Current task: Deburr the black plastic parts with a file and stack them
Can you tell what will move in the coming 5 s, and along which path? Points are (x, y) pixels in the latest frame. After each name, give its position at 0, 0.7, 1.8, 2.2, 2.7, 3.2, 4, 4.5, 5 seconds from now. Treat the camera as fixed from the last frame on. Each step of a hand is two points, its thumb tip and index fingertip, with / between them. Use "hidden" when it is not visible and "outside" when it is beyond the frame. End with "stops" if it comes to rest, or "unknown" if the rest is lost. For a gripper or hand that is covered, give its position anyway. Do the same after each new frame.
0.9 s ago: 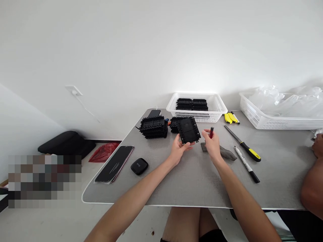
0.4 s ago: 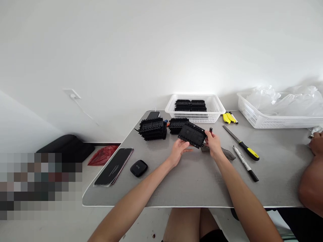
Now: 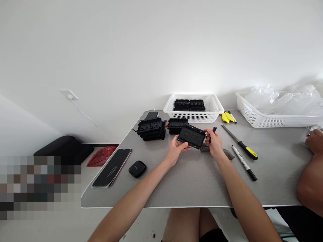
red lighter: (213, 132) (210, 132) (213, 132) (213, 132) (207, 134) (192, 146) (194, 145) (202, 142) (210, 139)
right hand: (206, 128)/(205, 131) (201, 131)/(204, 136) (206, 130)/(206, 132) (206, 130)/(206, 132) (208, 128)/(207, 140) (190, 136)/(190, 147) (191, 137)/(192, 145) (199, 135)/(200, 142) (210, 128)/(209, 138)

